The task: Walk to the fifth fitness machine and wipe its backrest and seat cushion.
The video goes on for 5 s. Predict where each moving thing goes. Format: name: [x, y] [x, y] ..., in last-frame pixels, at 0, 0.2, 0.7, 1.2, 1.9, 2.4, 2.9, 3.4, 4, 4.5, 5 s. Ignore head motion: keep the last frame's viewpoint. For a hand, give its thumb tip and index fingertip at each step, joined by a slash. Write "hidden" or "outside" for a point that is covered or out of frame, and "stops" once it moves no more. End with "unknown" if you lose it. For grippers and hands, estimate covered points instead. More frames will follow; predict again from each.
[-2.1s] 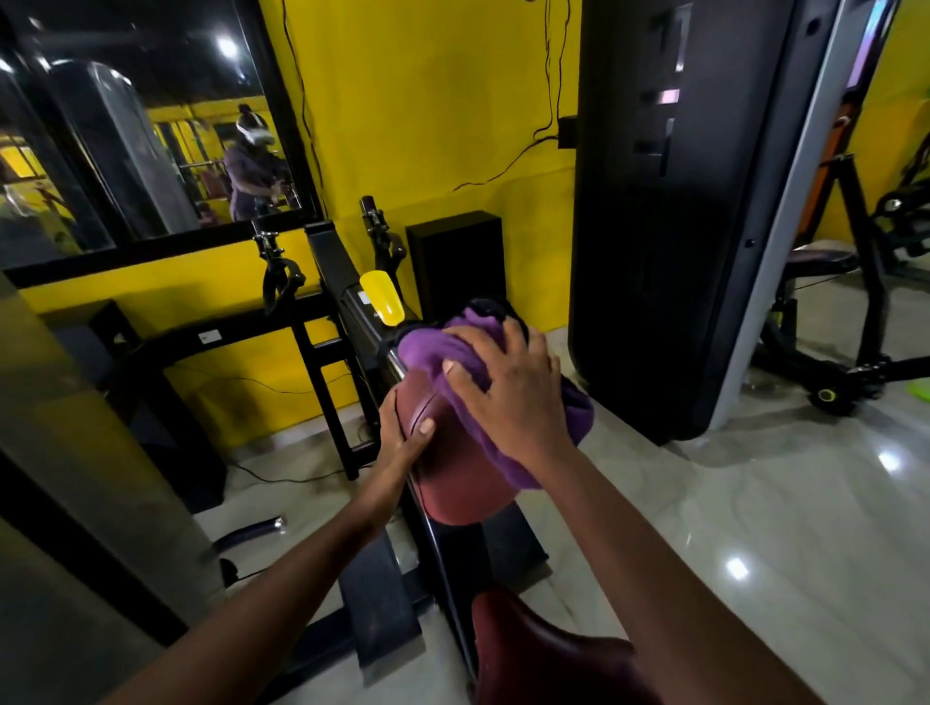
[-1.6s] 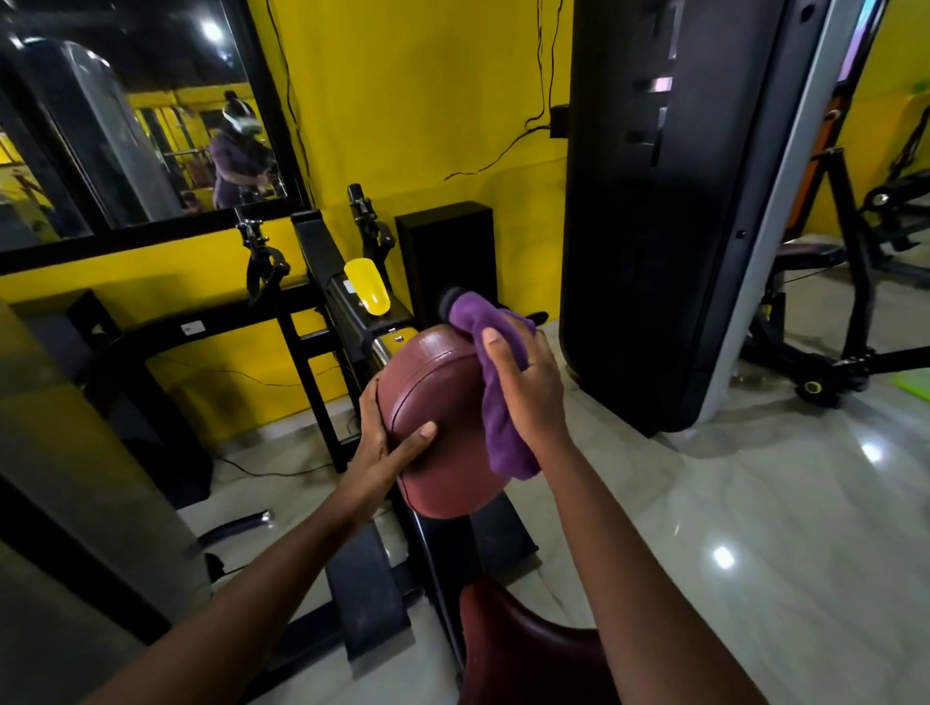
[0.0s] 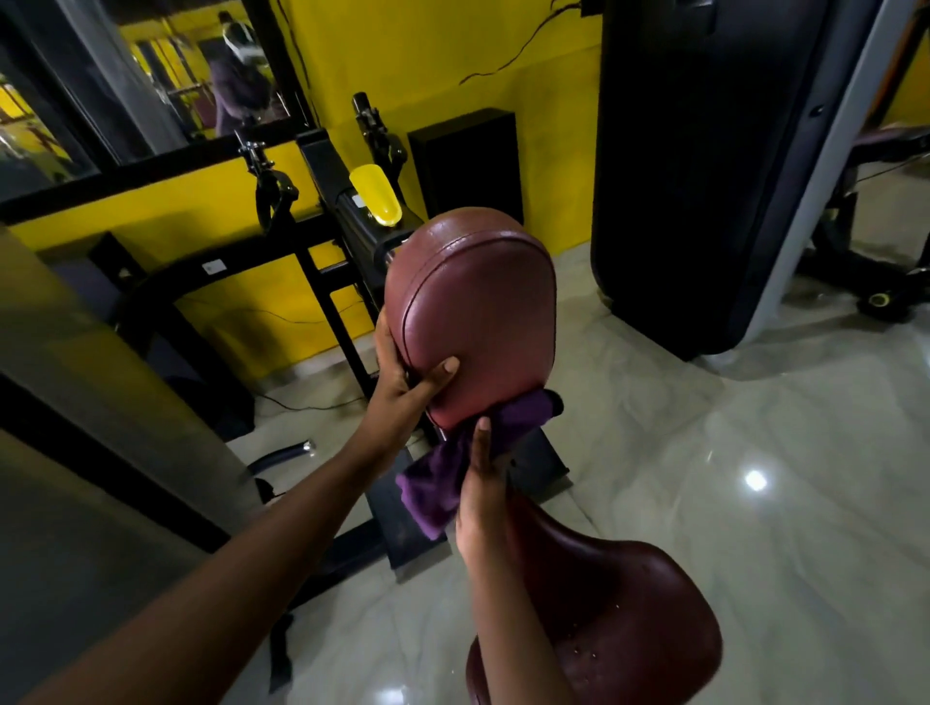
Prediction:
purple towel with black trim: [465, 454] [491, 489] [594, 494] [529, 498] [408, 344] [418, 374] [469, 435] [470, 444] [550, 491] [695, 481] [662, 598]
left hand: [455, 360]/[400, 297] [432, 397]/[379, 350] [586, 435]/[583, 420] [481, 466]/[469, 450] [379, 293]/[373, 298] [378, 315]/[404, 324] [414, 412]/[433, 403] [412, 421]/[430, 416] [497, 456]/[488, 468] [668, 491]/[638, 464] [705, 699]/outside
right hand: [477, 419]/[498, 419] [494, 433]/[521, 432] [594, 445]/[570, 417] [600, 366]/[559, 349] [439, 231]/[415, 227] [441, 228]/[413, 223] [442, 228]/[413, 220] [446, 228]/[417, 216] [617, 349]/[589, 327] [677, 493]/[601, 492] [678, 629]/[615, 641]

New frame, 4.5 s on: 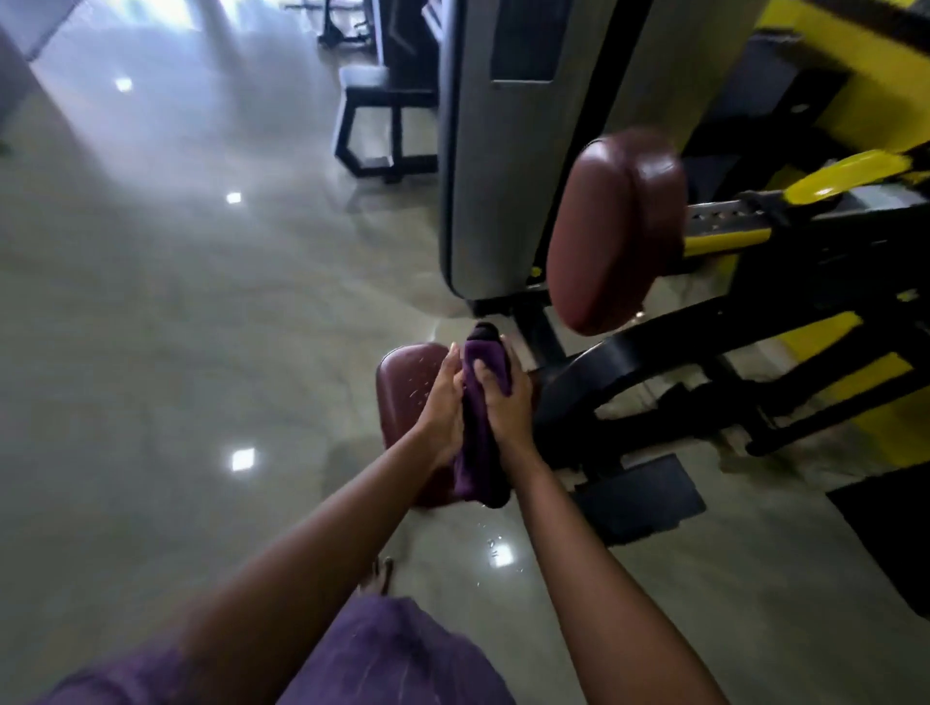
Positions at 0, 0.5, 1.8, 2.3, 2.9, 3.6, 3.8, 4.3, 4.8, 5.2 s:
purple towel with black trim: [481, 414] [436, 440] [414, 386] [456, 409] [521, 385] [500, 432] [486, 454] [431, 494] [337, 496] [364, 478]
left hand: [465, 353]/[498, 368] [382, 439]/[376, 439] [383, 414]/[383, 424] [393, 411]/[378, 422] [466, 431]/[465, 401] [462, 433]/[464, 404] [449, 443]/[458, 414] [436, 448]/[450, 421] [352, 461]/[375, 467] [365, 447]/[386, 459]
right hand: [466, 367]/[486, 347] [416, 435]/[421, 397] [395, 398]/[387, 375] [426, 420]/[437, 391] [505, 367]/[525, 362] [500, 407]/[530, 408] [487, 431]/[511, 434] [438, 478]/[466, 504] [338, 476]/[362, 463] [404, 424]/[416, 398]

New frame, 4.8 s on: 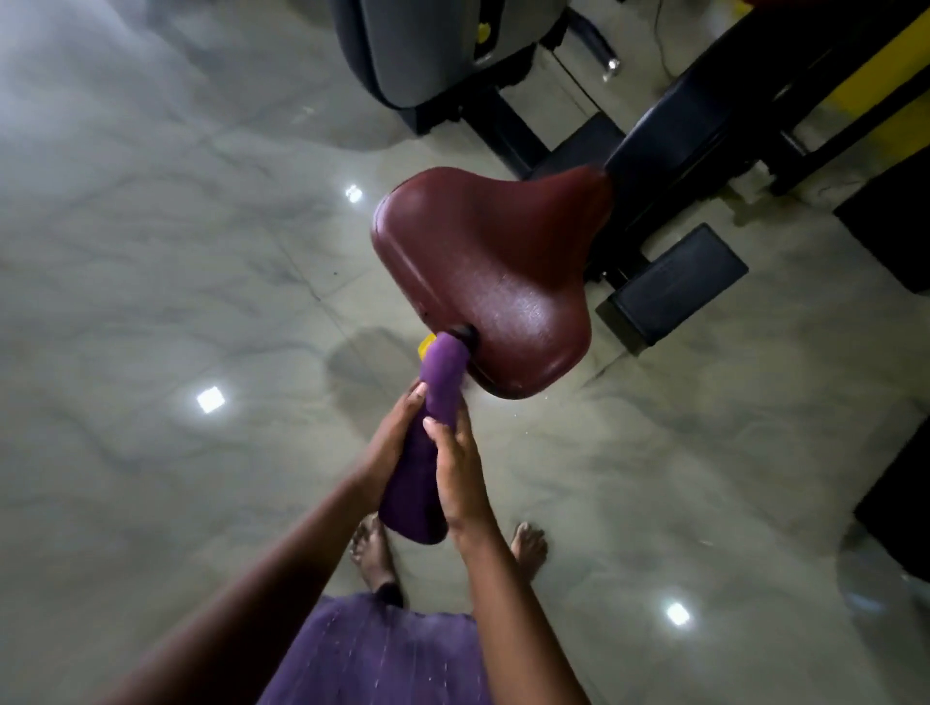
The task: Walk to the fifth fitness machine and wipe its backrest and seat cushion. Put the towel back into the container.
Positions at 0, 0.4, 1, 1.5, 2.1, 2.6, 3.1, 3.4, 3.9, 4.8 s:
purple towel with black trim: [430, 439] [437, 395] [415, 331] [383, 282] [423, 179] [457, 170] [491, 168] [499, 167] [750, 373] hidden
left hand: [430, 386]/[458, 378] [422, 357]/[447, 359] [390, 273]/[411, 291] [368, 226]/[392, 260] [468, 151]/[443, 178] [509, 157]/[473, 177] [550, 145]/[517, 182] [537, 104]/[510, 171] [855, 286]/[825, 349] unknown
right hand: [422, 416]/[433, 380] [469, 304]/[461, 260] [474, 299]/[461, 251] [503, 233]/[529, 197] [504, 215]/[532, 194] [504, 214]/[531, 192] [507, 208]/[530, 195] [518, 173]/[534, 164] [781, 301]/[797, 285] unknown

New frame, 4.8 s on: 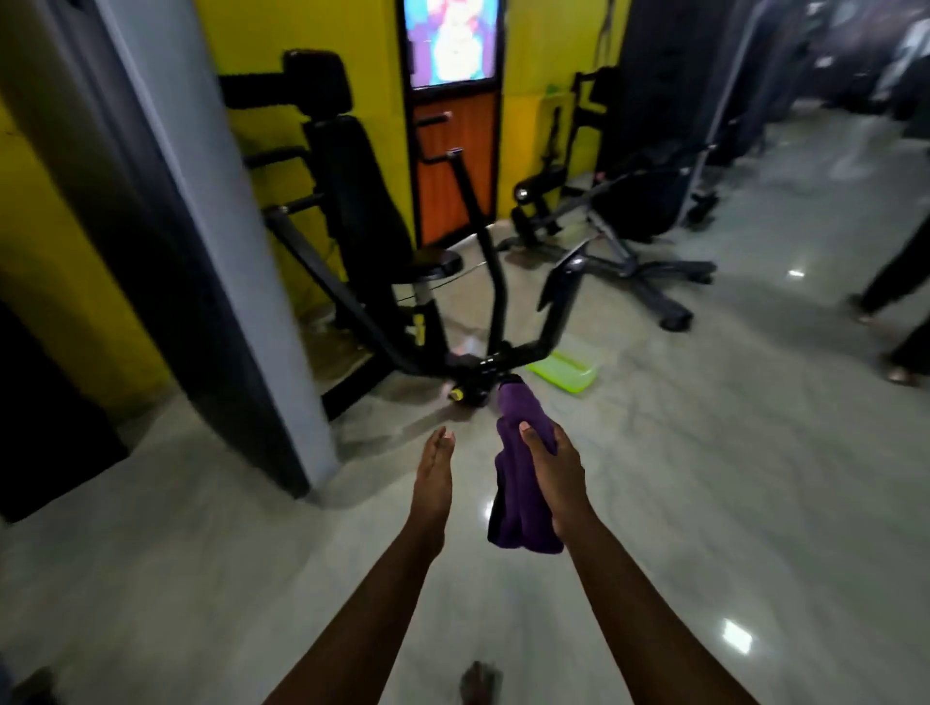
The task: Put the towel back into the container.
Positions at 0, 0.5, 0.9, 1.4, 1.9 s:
purple towel with black trim: [523, 465] [685, 347] [725, 313] [676, 279] [617, 261]
left hand: [456, 426]/[450, 417] [623, 306]/[616, 306] [674, 269]/[665, 272] [641, 241]/[633, 245] [609, 228]/[602, 231]
right hand: [529, 417]/[535, 412] [683, 314]/[688, 319] [714, 290]/[718, 291] [661, 266]/[662, 268] [613, 255]/[608, 258]

